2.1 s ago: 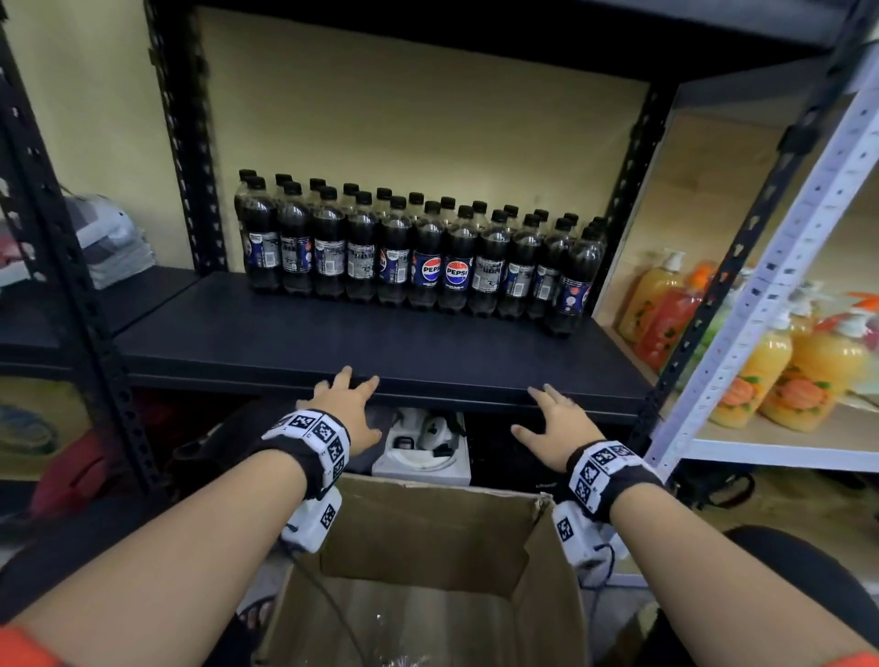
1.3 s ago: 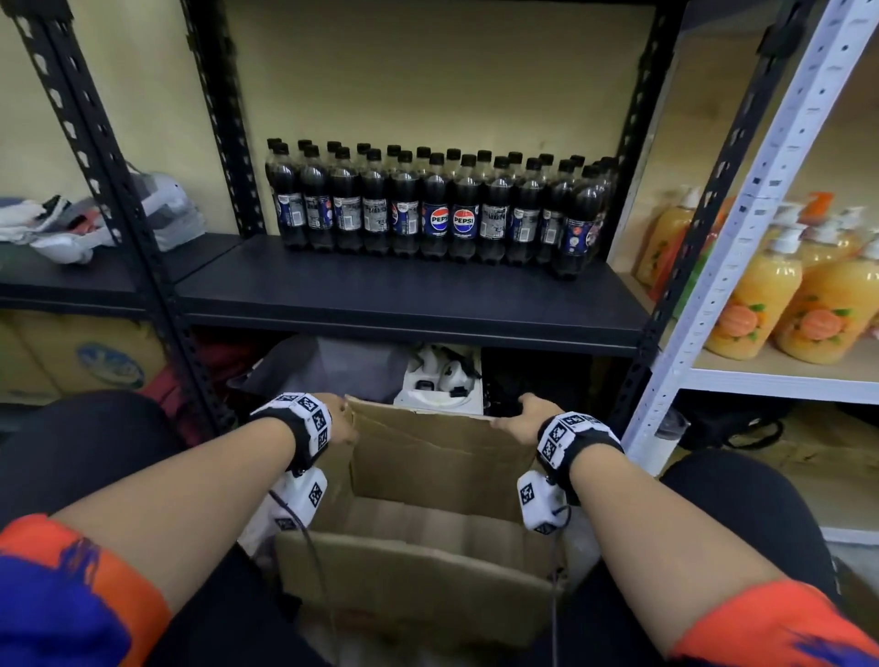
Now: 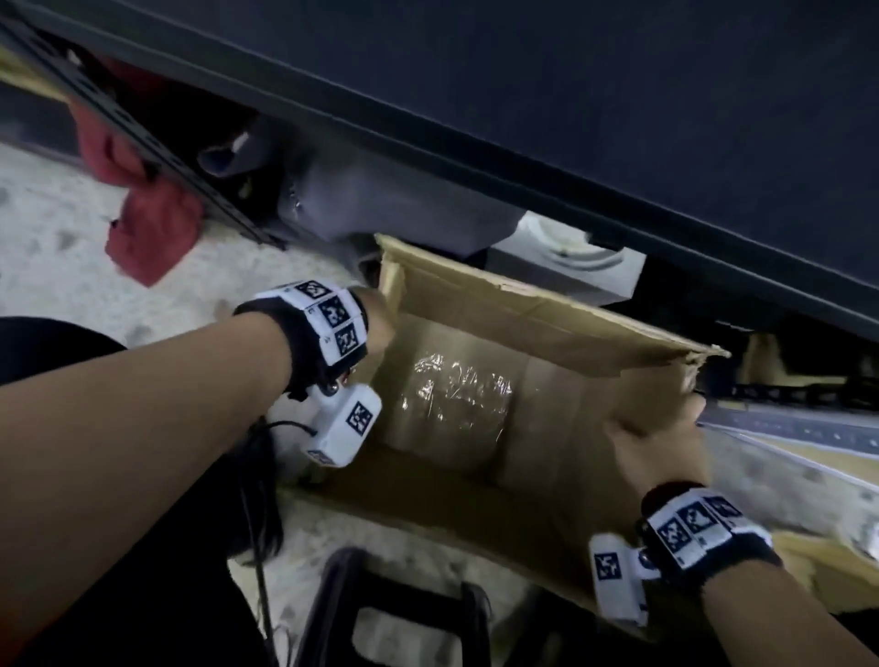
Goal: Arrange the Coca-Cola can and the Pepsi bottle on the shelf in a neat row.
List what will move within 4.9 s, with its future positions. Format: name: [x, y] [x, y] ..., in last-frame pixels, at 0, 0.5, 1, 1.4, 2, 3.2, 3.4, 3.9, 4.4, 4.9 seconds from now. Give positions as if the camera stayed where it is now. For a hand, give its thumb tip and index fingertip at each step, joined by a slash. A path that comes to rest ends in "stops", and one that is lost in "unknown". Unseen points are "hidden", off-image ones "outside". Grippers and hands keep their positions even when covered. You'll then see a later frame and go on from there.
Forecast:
open cardboard box: [501, 426] [487, 414] [422, 416] [202, 428] [64, 400] outside outside hidden hidden hidden
left hand: [382, 326]/[376, 325] [350, 349]/[333, 343] [176, 416]/[184, 409] outside outside outside outside unknown
right hand: [616, 421]/[691, 403] [602, 470]/[640, 469] [577, 511]/[597, 489] [377, 399]/[375, 347] [72, 220]/[59, 196] [45, 216]/[83, 172] outside/[28, 163] unknown

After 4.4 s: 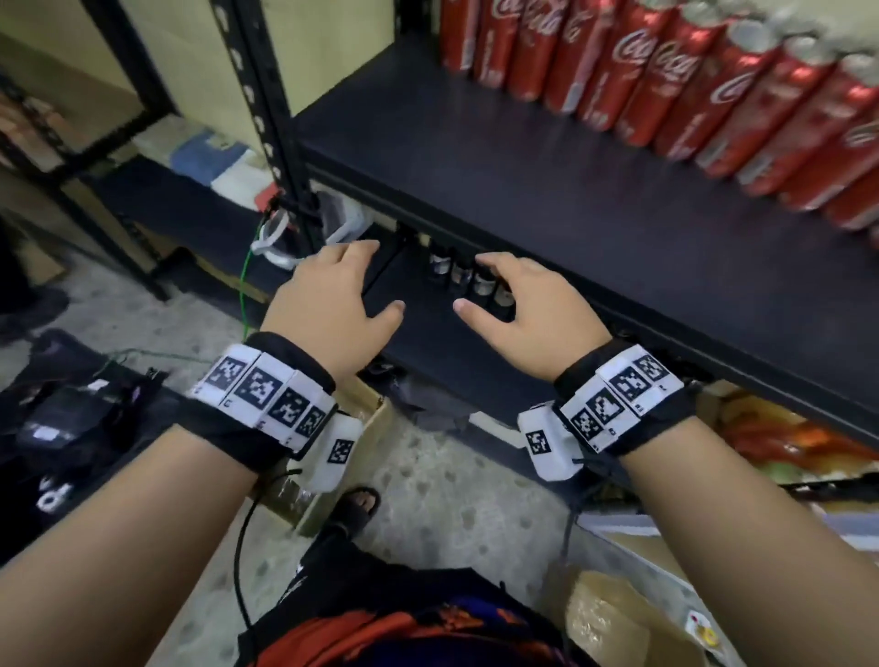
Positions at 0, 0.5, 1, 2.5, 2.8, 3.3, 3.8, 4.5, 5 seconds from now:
left hand: [399, 300]/[370, 242] [638, 144]/[645, 68] [858, 143]/outside outside outside outside outside outside outside
right hand: [459, 300]/[476, 257] [775, 155]/[845, 126] outside outside outside outside outside outside outside

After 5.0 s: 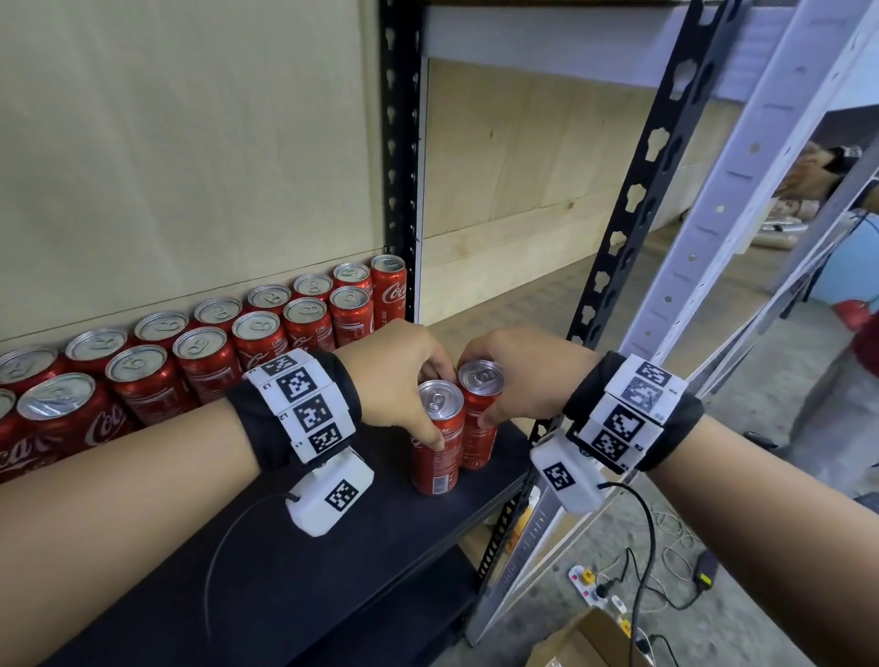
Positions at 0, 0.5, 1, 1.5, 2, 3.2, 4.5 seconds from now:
red Coca-Cola can: [352, 314] [352, 314] [352, 314] [352, 314] [352, 314] [351, 332] [362, 325]
red Coca-Cola can: [308, 326] [308, 326] [308, 326] [308, 326] [308, 326] [314, 349] [317, 335]
left hand: [449, 446]/[452, 390] [462, 451]/[458, 395] [458, 451]/[457, 394] [456, 450]/[457, 393] [447, 456]/[452, 390] [326, 338]/[308, 296] [323, 332]/[322, 293]
right hand: [479, 423]/[462, 370] [486, 420]/[471, 383] [477, 425]/[463, 375] [474, 424]/[457, 361] [474, 429]/[463, 359] [345, 314]/[348, 281] [355, 319]/[356, 281]

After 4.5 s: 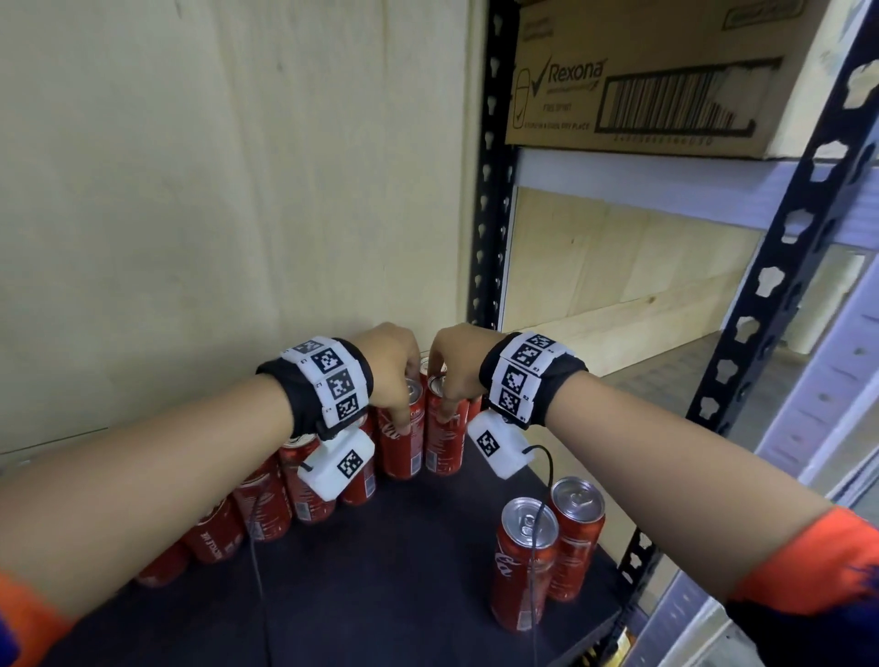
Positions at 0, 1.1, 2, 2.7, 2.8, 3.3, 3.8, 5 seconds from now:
red Coca-Cola can: [445, 426] [519, 468] [514, 475] [464, 521] stops
red Coca-Cola can: [401, 432] [474, 483] [467, 480] [445, 499] stops
red Coca-Cola can: [357, 474] [357, 474] [357, 474] [357, 474] [357, 474] [333, 466] [333, 463] [350, 447]
red Coca-Cola can: [309, 481] [309, 481] [309, 481] [309, 481] [309, 481] [292, 478] [292, 477] [274, 475]
left hand: [408, 431]/[409, 390] [483, 473]/[469, 430] [480, 474]/[464, 425] [394, 396]/[402, 356] [359, 391]/[356, 353] [310, 463]/[305, 432] [317, 464]/[299, 420] [293, 473]/[292, 410]
right hand: [438, 419]/[440, 379] [488, 441]/[494, 405] [495, 446]/[500, 415] [447, 407]/[464, 372] [418, 405]/[428, 355] [331, 449]/[352, 425] [331, 456]/[332, 410] [355, 441]/[340, 393]

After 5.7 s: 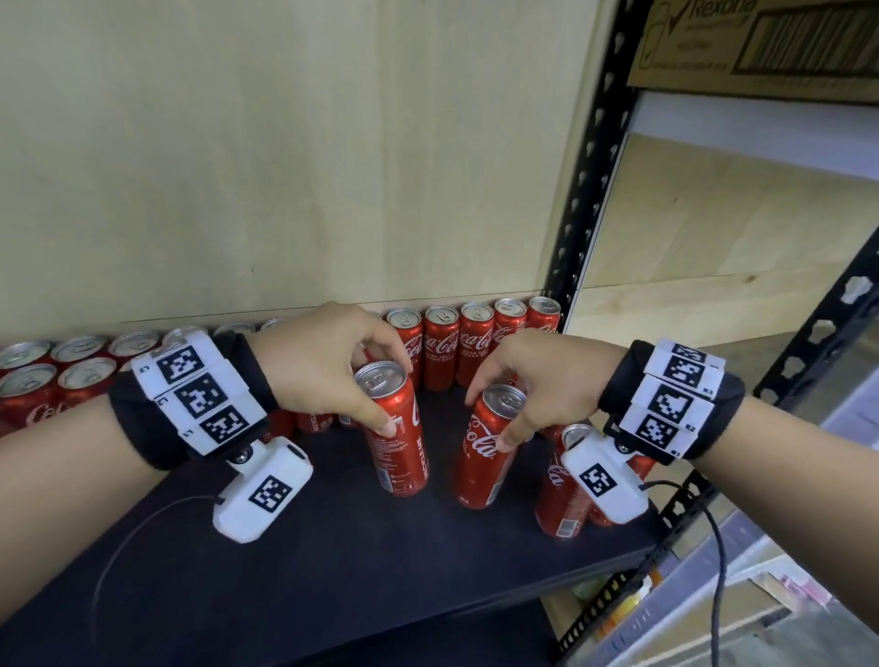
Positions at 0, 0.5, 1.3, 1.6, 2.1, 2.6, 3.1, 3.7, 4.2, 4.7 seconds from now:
red Coca-Cola can: [488, 447] [499, 490] stops
red Coca-Cola can: [394, 429] [417, 480] [451, 507] stops
red Coca-Cola can: [353, 383] [353, 383] [353, 383] [353, 383] [353, 383] [353, 383] [328, 381] [333, 381] [357, 357] [420, 341]
red Coca-Cola can: hidden [306, 375] [306, 375] [306, 375] [306, 375] [306, 375] [299, 389] [303, 390] [310, 377] [368, 356]
left hand: [394, 432]/[411, 377] [422, 484]/[447, 423] [462, 527]/[474, 461] [458, 530]/[468, 460] [387, 407]/[395, 355] [307, 355]/[304, 321] [313, 391]/[302, 355] [319, 397]/[309, 354] [327, 383]/[325, 337] [377, 358]/[385, 320]
right hand: [496, 447]/[466, 403] [512, 500]/[471, 449] [510, 514]/[480, 455] [506, 515]/[475, 455] [421, 349]/[430, 332] [343, 358]/[345, 320] [337, 376]/[333, 330] [344, 389]/[339, 351] [377, 354]/[362, 319] [443, 340]/[422, 307]

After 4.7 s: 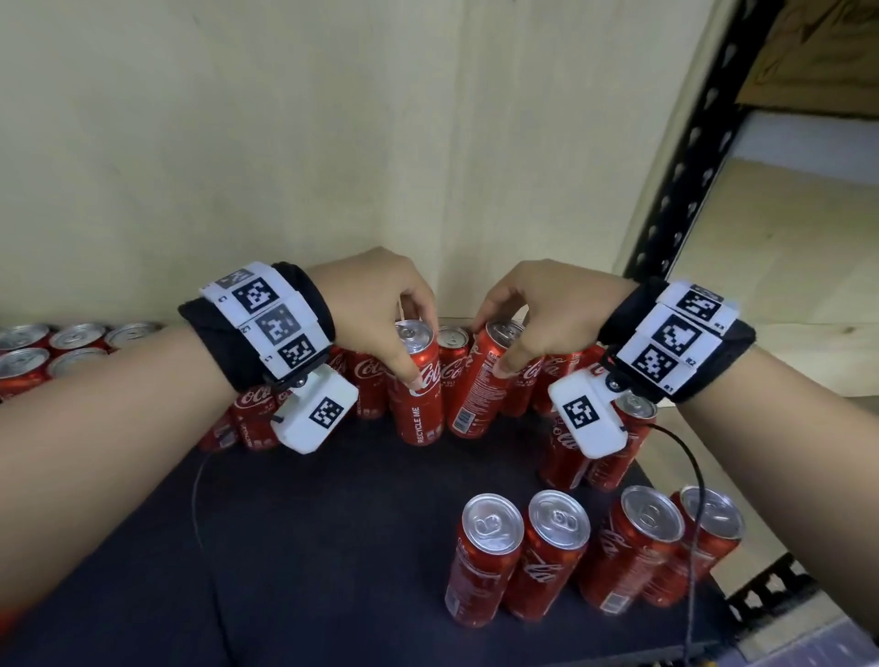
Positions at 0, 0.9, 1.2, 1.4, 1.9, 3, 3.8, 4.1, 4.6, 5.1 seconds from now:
red Coca-Cola can: [481, 381] [508, 438] [507, 440] [508, 440] [513, 444] [518, 439] [519, 440] [509, 430] stops
red Coca-Cola can: [416, 385] [467, 437] [465, 439] [466, 438] [473, 444] [477, 444] [461, 439] [456, 429] stops
left hand: [423, 385]/[435, 343] [480, 441]/[484, 403] [484, 445]/[478, 404] [487, 445]/[480, 402] [490, 460]/[484, 394] [481, 459]/[475, 405] [469, 467]/[464, 409] [431, 450]/[429, 383] [262, 355]/[257, 325] [246, 378]/[224, 368]
right hand: [497, 372]/[475, 331] [500, 439]/[491, 396] [499, 441]/[498, 402] [499, 439]/[502, 403] [516, 442]/[489, 392] [522, 423]/[502, 391] [507, 413]/[509, 392] [476, 370]/[466, 314] [316, 348]/[329, 319] [269, 386]/[280, 366]

